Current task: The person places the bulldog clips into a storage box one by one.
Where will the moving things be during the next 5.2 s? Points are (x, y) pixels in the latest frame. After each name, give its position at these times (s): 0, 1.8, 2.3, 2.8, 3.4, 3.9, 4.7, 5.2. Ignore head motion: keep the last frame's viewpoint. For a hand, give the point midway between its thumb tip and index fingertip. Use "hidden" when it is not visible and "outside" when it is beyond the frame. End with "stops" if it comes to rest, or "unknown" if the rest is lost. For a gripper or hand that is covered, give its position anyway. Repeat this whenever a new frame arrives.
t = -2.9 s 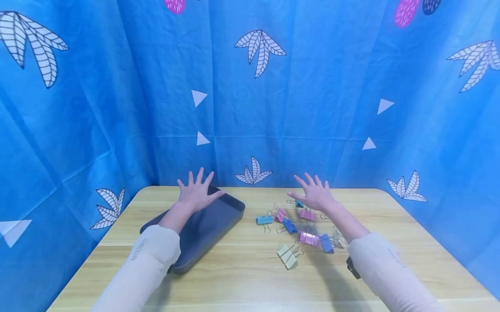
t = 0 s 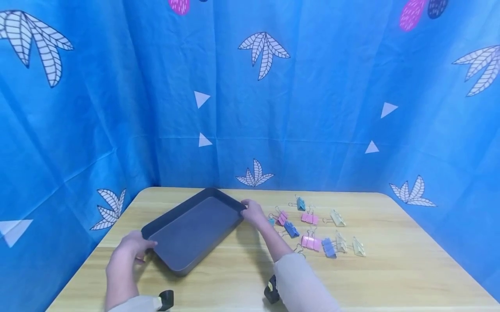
dark gray rectangular tray: (194, 230) (205, 228) (205, 229) (206, 227) (207, 226) (209, 225) (212, 226) (213, 227)
right hand: (239, 208) (248, 221) (248, 219) (250, 224) (252, 226) (253, 230) (256, 227) (257, 226)

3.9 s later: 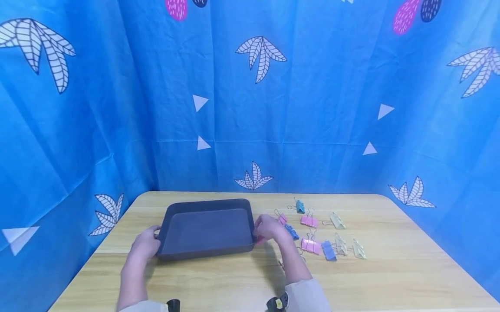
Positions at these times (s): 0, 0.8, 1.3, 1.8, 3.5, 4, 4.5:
right hand: (252, 233) (255, 230) (256, 229) (258, 230) (264, 209) (282, 231) (294, 252)

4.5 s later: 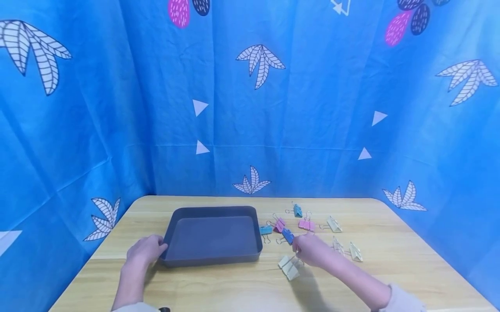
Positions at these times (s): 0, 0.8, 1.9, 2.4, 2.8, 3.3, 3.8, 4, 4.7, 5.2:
pale yellow bulldog clip: (289, 268) (289, 261) (286, 260) (284, 255) (281, 251) (274, 245) (265, 233) (263, 231) (255, 231) (251, 231)
right hand: (294, 254) (289, 255) (287, 261) (284, 254) (281, 250) (275, 244) (267, 234) (265, 231) (257, 230) (252, 230)

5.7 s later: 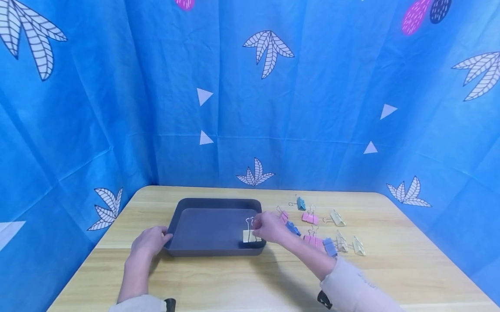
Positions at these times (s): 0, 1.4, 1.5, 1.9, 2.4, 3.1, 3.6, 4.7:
teal bulldog clip: (269, 222) (269, 222) (269, 222) (269, 222) (272, 230) (275, 239) (274, 243) (274, 235)
right hand: (251, 233) (256, 219) (259, 216) (270, 222) (272, 230) (270, 232) (273, 238) (273, 230)

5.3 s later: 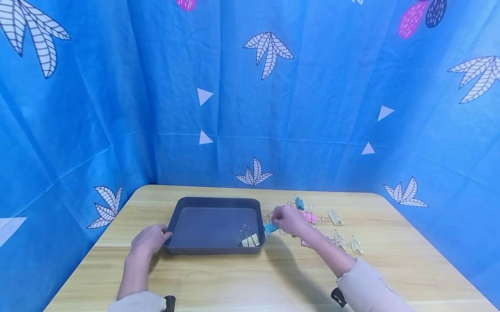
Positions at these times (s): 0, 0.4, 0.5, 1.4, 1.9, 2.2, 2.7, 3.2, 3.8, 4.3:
teal bulldog clip: (270, 228) (268, 224) (267, 223) (257, 220) (252, 224) (249, 228) (247, 232) stops
right hand: (270, 223) (268, 219) (267, 218) (258, 215) (250, 218) (248, 221) (247, 225) (249, 225) (256, 215) (276, 204)

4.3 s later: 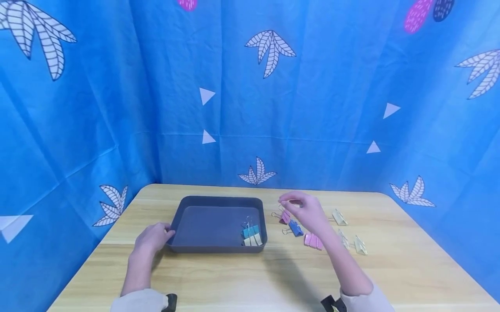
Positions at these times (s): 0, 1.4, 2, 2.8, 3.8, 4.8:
pale yellow bulldog clip: (360, 246) (360, 246) (360, 246) (361, 248) (366, 247) (364, 235)
pale yellow bulldog clip: (344, 241) (344, 241) (344, 241) (344, 241) (349, 239) (345, 229)
right hand: (278, 203) (361, 204) (360, 230) (361, 245) (364, 242) (358, 231)

